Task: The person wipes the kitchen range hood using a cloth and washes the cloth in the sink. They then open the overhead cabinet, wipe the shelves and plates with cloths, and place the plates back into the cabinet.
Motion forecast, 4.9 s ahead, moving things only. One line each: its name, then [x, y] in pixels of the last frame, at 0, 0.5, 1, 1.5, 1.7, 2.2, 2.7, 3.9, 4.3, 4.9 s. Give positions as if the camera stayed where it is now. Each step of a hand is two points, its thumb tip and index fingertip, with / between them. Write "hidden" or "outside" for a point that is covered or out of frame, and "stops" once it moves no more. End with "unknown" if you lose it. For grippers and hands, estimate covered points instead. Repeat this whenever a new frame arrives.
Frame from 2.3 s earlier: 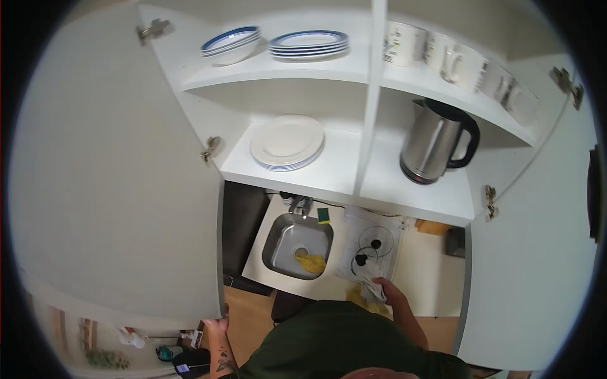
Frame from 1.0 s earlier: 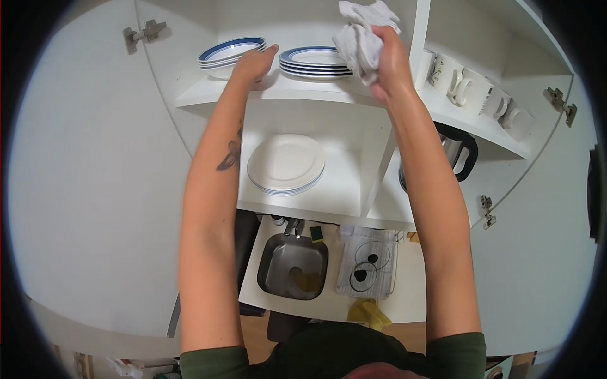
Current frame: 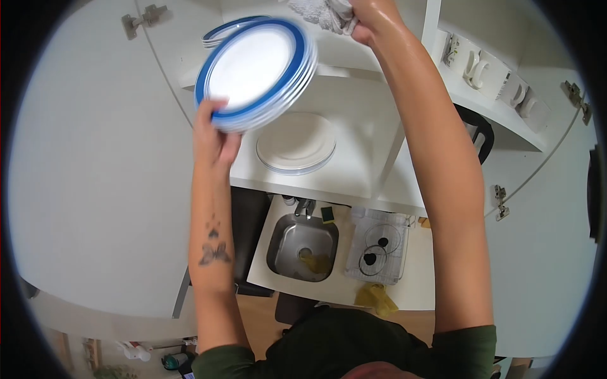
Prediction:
white cloth: [324, 13] [343, 31] [298, 21] [342, 37] [327, 75] [424, 243] [413, 252] [357, 223] [267, 173] [208, 50]
stack of blue-rimmed plates: [256, 74] [214, 250] [225, 229] [231, 126] [250, 63] [337, 35] [337, 39] [332, 40] stops
stack of blue-rimmed bowls: [226, 31] [226, 31] [226, 31] [226, 31] [226, 31] [226, 31] [226, 31] [247, 36] stops
left hand: [221, 100]/[230, 89] [197, 277]/[196, 260] [204, 257]/[206, 238] [195, 158]/[202, 146] [211, 81]/[222, 74] [310, 25]/[310, 31] [301, 22]/[293, 33] [218, 25]/[206, 37] [265, 167]/[255, 143] [214, 51]/[209, 39]
right hand: outside [348, 35]/[334, 30] [300, 20]/[272, 15] [364, 40]/[354, 32] [354, 75]/[334, 62] [443, 236]/[420, 222] [433, 251]/[414, 236] [378, 220]/[358, 199] [284, 177]/[280, 148] [385, 65]/[376, 55]

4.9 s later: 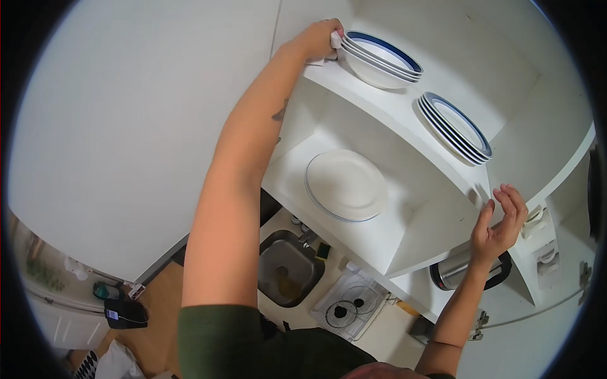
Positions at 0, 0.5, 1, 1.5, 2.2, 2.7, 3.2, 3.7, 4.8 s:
white cloth: [332, 45] [331, 47] [269, 234] [281, 174] [290, 166] [337, 279] [392, 230] [380, 177] [354, 164]
left hand: [338, 51]/[341, 36] [340, 48]/[346, 39] [273, 200]/[299, 196] [281, 185]/[292, 167] [289, 173]/[300, 165] [334, 284]/[340, 262] [317, 174]/[304, 166] [317, 172]/[311, 162] [314, 169]/[314, 160]
right hand: [494, 204]/[497, 194] [489, 206]/[490, 197] [490, 205]/[490, 199] [484, 214]/[482, 207] [480, 211]/[479, 204] [343, 290]/[359, 266] [384, 223]/[392, 212] [385, 180]/[392, 168] [326, 162]/[326, 156]

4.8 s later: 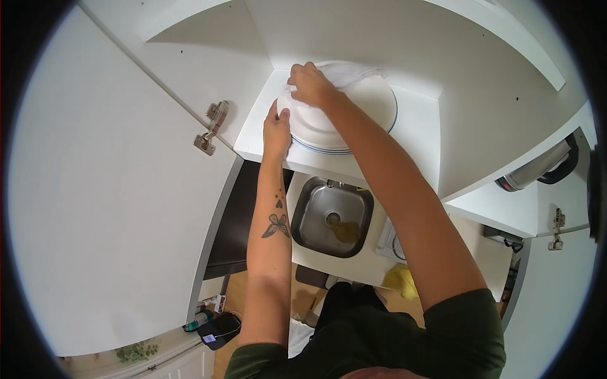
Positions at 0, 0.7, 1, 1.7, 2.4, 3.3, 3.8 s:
white cloth: [332, 76] [396, 96] [432, 125] [429, 128] [430, 127] [421, 172] [421, 172]
white dinner plate: [340, 105] [340, 105] [341, 104] [267, 81] [221, 135] [322, 279] [335, 252]
left hand: [285, 109]/[281, 99] [286, 108]/[280, 100] [297, 107]/[273, 98] [200, 93]/[196, 95] [254, 178]/[285, 163] [286, 278]/[286, 268] [296, 259]/[297, 254]
right hand: [295, 93]/[293, 86] [371, 123]/[370, 117] [409, 157]/[413, 150] [401, 154]/[410, 148] [404, 163]/[416, 136] [409, 305]/[415, 297] [401, 274]/[409, 268]

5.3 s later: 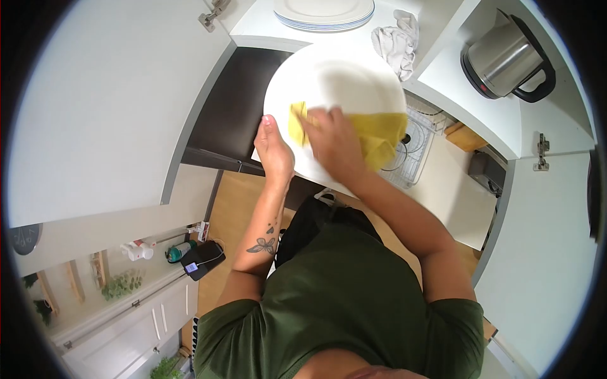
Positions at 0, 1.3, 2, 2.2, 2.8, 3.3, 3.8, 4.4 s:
white dinner plate: [335, 112] [329, 84] [341, 80] [323, 64] [386, 105] [430, 180] [430, 205] [437, 192]
white dinner plate: [323, 8] [323, 8] [323, 8] [323, 8] [323, 8] [323, 8] [320, 3] outside
yellow cloth: [365, 135] [303, 122] [306, 151] [355, 136] [388, 200] [414, 245] [399, 232] [411, 226]
left hand: [264, 116]/[286, 118] [263, 88]/[280, 106] [255, 82]/[281, 80] [237, 76]/[260, 69] [308, 87]/[321, 86] [331, 63]/[325, 56] [286, 3]/[266, 9] outside
right hand: [318, 129]/[306, 109] [311, 125]/[300, 102] [316, 141]/[300, 123] [372, 143]/[361, 123] [419, 164]/[411, 155] [445, 219]/[438, 214] [423, 224]/[416, 221] [420, 217]/[417, 214]

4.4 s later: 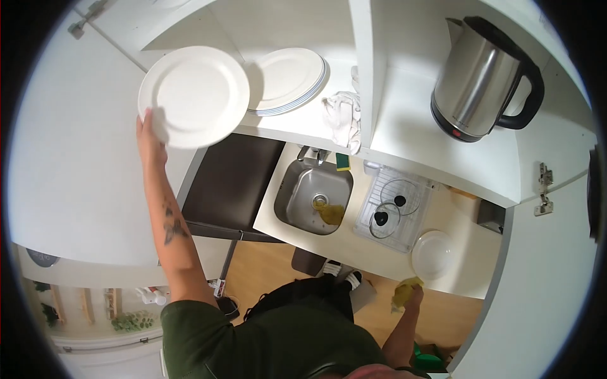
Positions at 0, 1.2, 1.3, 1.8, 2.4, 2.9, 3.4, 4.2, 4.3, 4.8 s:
white dinner plate: [193, 97] [231, 170] [237, 173] [241, 168] [231, 159] [252, 185] [256, 184] [234, 170] [230, 166] [230, 155]
yellow cloth: [406, 293] [285, 211] [314, 180] [311, 179] [258, 299] [319, 162] [287, 239] [302, 157] [293, 190] [296, 280]
left hand: [151, 109]/[153, 108] [177, 182]/[203, 173] [179, 182]/[206, 173] [178, 185]/[207, 170] [166, 183]/[189, 163] [193, 200]/[221, 199] [183, 191]/[214, 180] [164, 187]/[195, 168] [161, 187]/[191, 167] [164, 188]/[189, 166]
right hand: [413, 284]/[412, 280] [291, 214]/[281, 197] [313, 195]/[308, 177] [312, 181]/[312, 169] [258, 280]/[257, 275] [321, 158]/[323, 145] [223, 233]/[212, 219] [306, 179]/[291, 159] [294, 207]/[281, 186] [290, 264]/[291, 263]

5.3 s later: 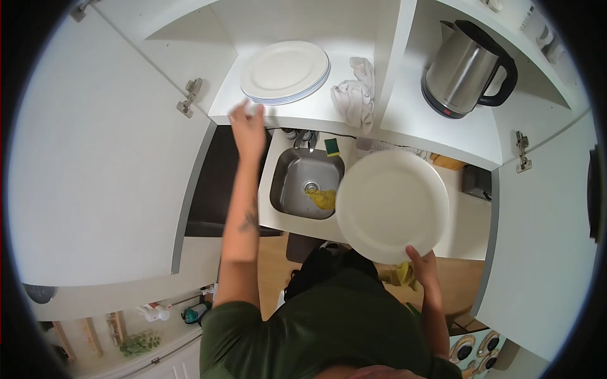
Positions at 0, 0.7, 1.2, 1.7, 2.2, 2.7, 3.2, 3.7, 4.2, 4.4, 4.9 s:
white dinner plate: [393, 207] [408, 225] [448, 265] [445, 246] [433, 220] stops
white dinner plate: [284, 70] [258, 63] [266, 185] [366, 213] [386, 207] [398, 202] [395, 205] [401, 208] [405, 191] [409, 198] [414, 198]
yellow cloth: [400, 276] [414, 283] [410, 290] [409, 262] [405, 253] [366, 288] [399, 224] [396, 161] [403, 200] [459, 179] [375, 210]
left hand: [264, 110]/[249, 104] [216, 63]/[219, 66] [206, 183]/[212, 183] [318, 203]/[318, 207] [338, 198]/[340, 202] [347, 188]/[352, 189] [353, 188]/[356, 186] [344, 187]/[349, 187] [321, 160]/[329, 154] stops
right hand: [409, 246]/[411, 237] [420, 256]/[418, 257] [436, 281]/[433, 282] [431, 263]/[427, 260] [420, 244]/[413, 248] [369, 293]/[372, 291] [399, 235]/[408, 223] [382, 178]/[391, 164] [409, 213]/[409, 201] [449, 195]/[459, 182] [377, 220]/[380, 211]

